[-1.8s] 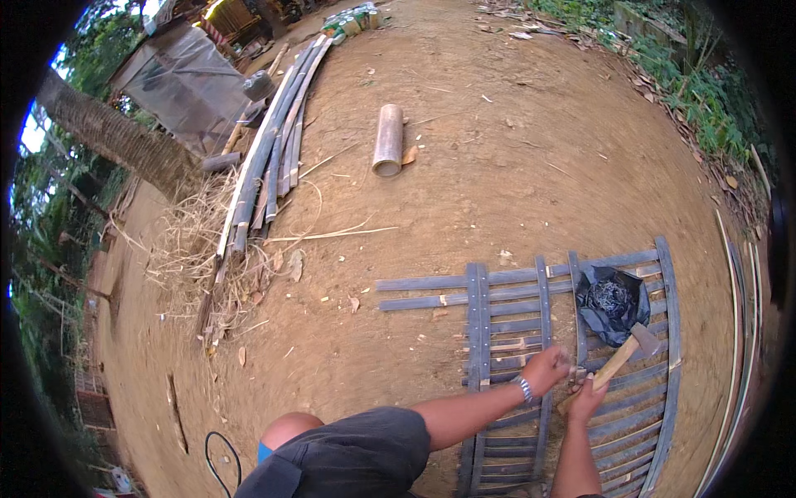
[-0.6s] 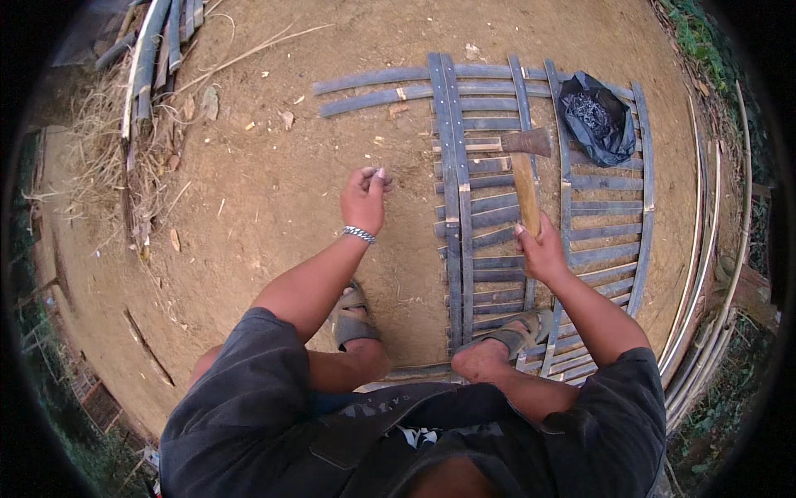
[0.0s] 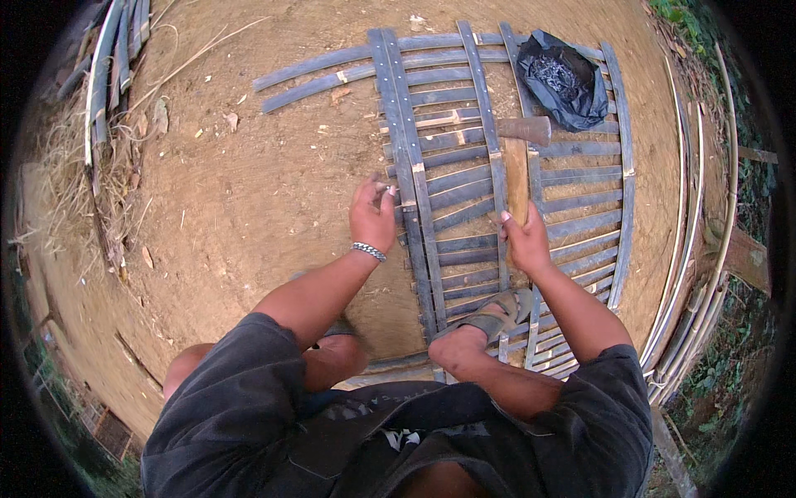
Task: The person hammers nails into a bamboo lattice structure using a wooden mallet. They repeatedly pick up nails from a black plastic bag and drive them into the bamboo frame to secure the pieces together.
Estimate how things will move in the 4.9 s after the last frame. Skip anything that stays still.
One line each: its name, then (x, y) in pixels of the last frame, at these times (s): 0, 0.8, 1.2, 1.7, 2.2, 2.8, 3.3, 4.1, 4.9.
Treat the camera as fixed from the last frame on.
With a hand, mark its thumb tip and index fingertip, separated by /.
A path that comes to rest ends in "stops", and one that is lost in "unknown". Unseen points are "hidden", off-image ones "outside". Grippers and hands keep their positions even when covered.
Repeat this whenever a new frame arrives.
wooden-handled hatchet: (516, 168) (538, 148) (530, 152) (515, 149) (494, 158) (502, 151) (496, 143) (509, 127) (462, 175)
small metal nail: (386, 187) (371, 172) (372, 158) (372, 164) (409, 173) (474, 205) (431, 167) (416, 168) (421, 169)
left hand: (390, 189)/(386, 186) (374, 174)/(374, 176) (373, 160)/(374, 162) (374, 166)/(375, 170) (415, 177)/(410, 174) (462, 208)/(462, 202) (437, 171)/(432, 168) (420, 170)/(414, 171) (424, 173)/(418, 172)
right hand: (504, 213)/(507, 208) (515, 188)/(518, 184) (507, 188)/(512, 179) (494, 190)/(499, 185) (477, 205)/(482, 198) (487, 197)/(488, 195) (488, 196)/(489, 186) (517, 182)/(519, 176) (493, 205)/(488, 184)

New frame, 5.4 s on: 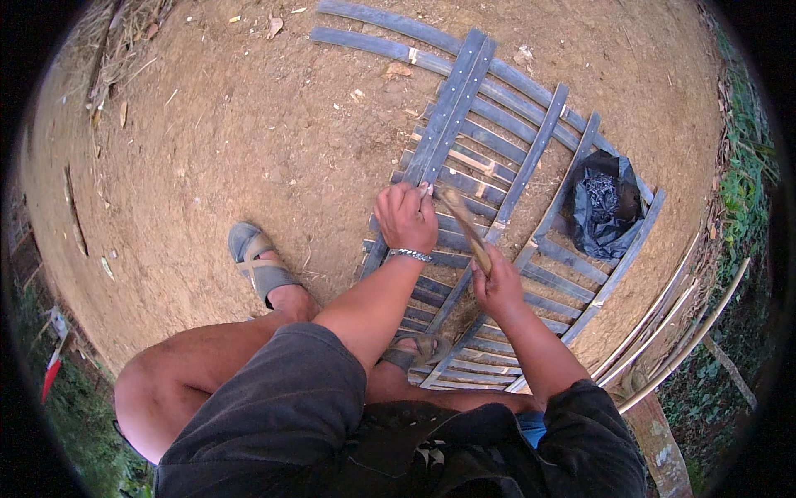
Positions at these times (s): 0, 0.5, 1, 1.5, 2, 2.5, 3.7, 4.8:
wooden-handled hatchet: (463, 222) (464, 215) (485, 209) (464, 218) (492, 245) (452, 226) (455, 240) (457, 215)
left hand: (425, 196)/(422, 193) (426, 196)/(422, 193) (428, 194)/(422, 185) (397, 186)/(377, 170) (396, 186)/(387, 180) stops

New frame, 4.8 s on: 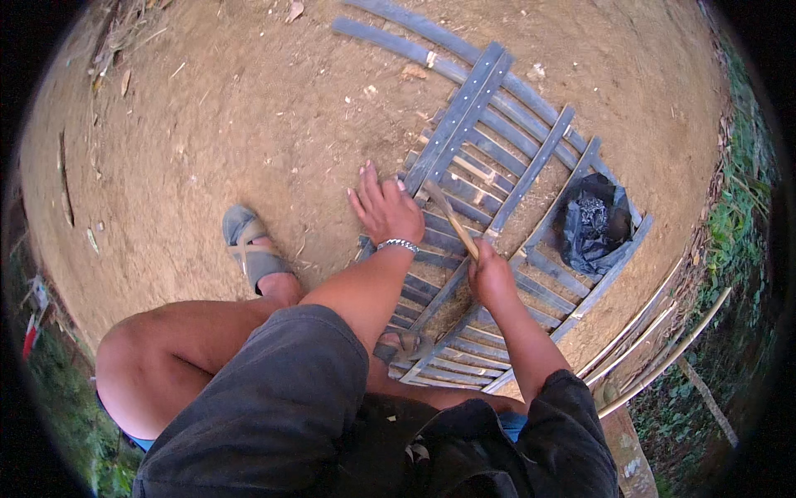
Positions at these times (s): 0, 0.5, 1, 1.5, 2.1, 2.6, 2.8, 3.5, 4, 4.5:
wooden-handled hatchet: (451, 218) (553, 255) (516, 371) (492, 396) (496, 368) (480, 270) (467, 242) (438, 224) (441, 231) (440, 225)
small metal nail: hidden hidden hidden hidden (568, 218) (407, 164) (409, 176) (414, 179) stops
left hand: (399, 187)/(390, 179) (388, 181)/(379, 170) (550, 248)/(557, 250) (578, 176)/(578, 169) (560, 213)/(561, 204) (406, 172)/(405, 164) (405, 177)/(404, 170) (414, 182)/(410, 180) (409, 188)/(407, 184) (409, 189)/(407, 185)
right hand: (473, 263)/(476, 242) (527, 295)/(535, 286) (479, 376)/(486, 372) (456, 397)/(463, 393) (459, 379)/(466, 373) (443, 311)/(454, 299) (428, 290)/(437, 277) (411, 269)/(425, 261) (427, 269)/(439, 257) (435, 266)/(447, 245)

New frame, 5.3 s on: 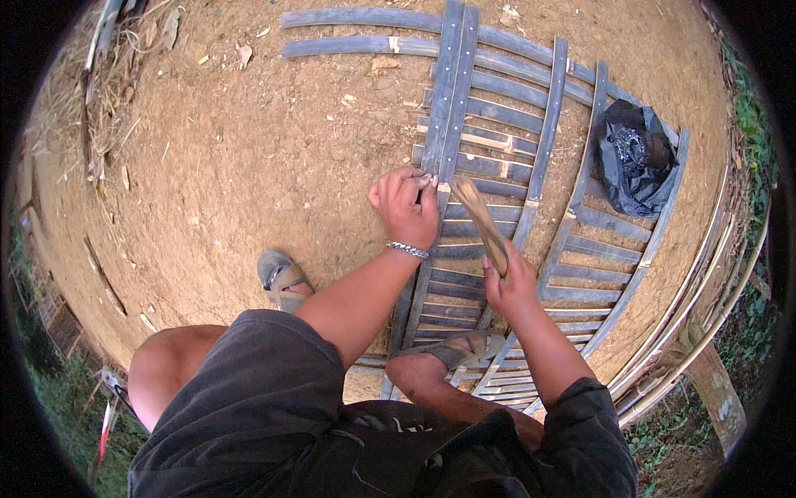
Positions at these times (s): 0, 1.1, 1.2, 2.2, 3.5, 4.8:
wooden-handled hatchet: (481, 220) (470, 214) (467, 212) (481, 208) (481, 220) (520, 368)
left hand: (430, 186)/(428, 184) (402, 191)/(389, 176) (401, 193)/(392, 179) (407, 197)/(405, 185) (407, 195)/(403, 182) (390, 163)/(379, 159)
right hand: (486, 260)/(492, 234) (488, 258)/(494, 232) (487, 257)/(492, 231) (489, 254)/(495, 233) (482, 254)/(485, 236) (484, 374)/(486, 371)

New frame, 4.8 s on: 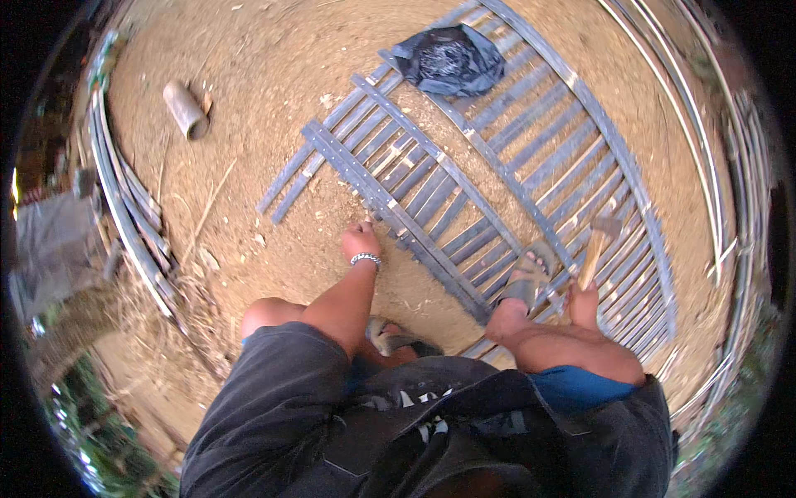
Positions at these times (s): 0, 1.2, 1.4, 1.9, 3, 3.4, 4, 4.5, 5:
wooden-handled hatchet: (596, 250) (448, 131) (449, 131) (450, 132) (510, 133) (569, 131) (520, 113) (587, 106) (640, 202)
left hand: (370, 223)/(366, 226) (392, 233)/(386, 230) (392, 233)/(385, 228) (392, 235)/(384, 227) (445, 203)/(448, 190) (514, 181)/(517, 154) (501, 202)/(507, 171) (514, 190)/(515, 170) (429, 210)/(426, 194)
right hand: (573, 283)/(575, 279) (450, 171)/(454, 162) (450, 171)/(454, 163) (451, 173)/(456, 163) (491, 163)/(494, 155) (544, 157)/(547, 149) (506, 146)/(503, 136) (579, 155)/(576, 140) (621, 246)/(621, 230)

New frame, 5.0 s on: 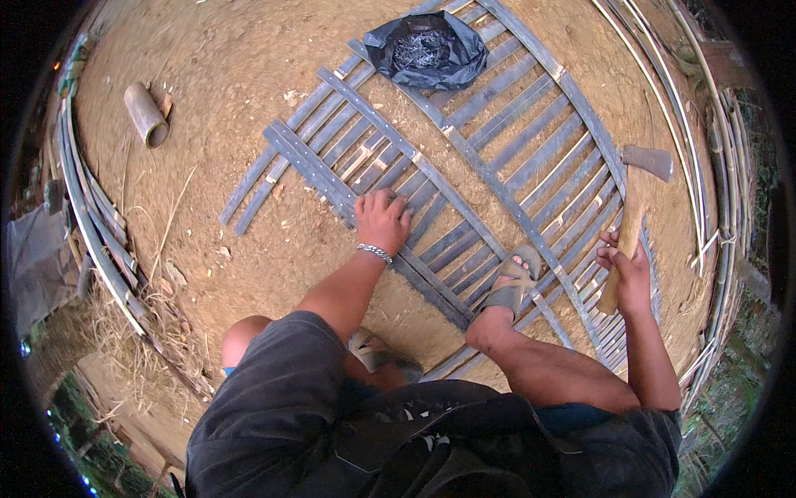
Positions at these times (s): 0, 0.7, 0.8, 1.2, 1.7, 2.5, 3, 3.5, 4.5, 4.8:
wooden-handled hatchet: (634, 205) (616, 216) (616, 215) (631, 191) (712, 222) (572, 133) (533, 147) (537, 152) (526, 154) (526, 155)
left hand: (406, 215)/(402, 197) (407, 212)/(401, 200) (395, 208)/(388, 192) (389, 209)/(372, 172) unknown
right hand: (614, 251)/(613, 234) (596, 265)/(596, 248) (596, 264)/(596, 247) (608, 238)/(608, 224) (686, 274)/(687, 256) (559, 183)/(557, 168) (534, 195)/(528, 182) (535, 203)/(531, 187) (525, 207)/(521, 192) (525, 208)/(521, 193)

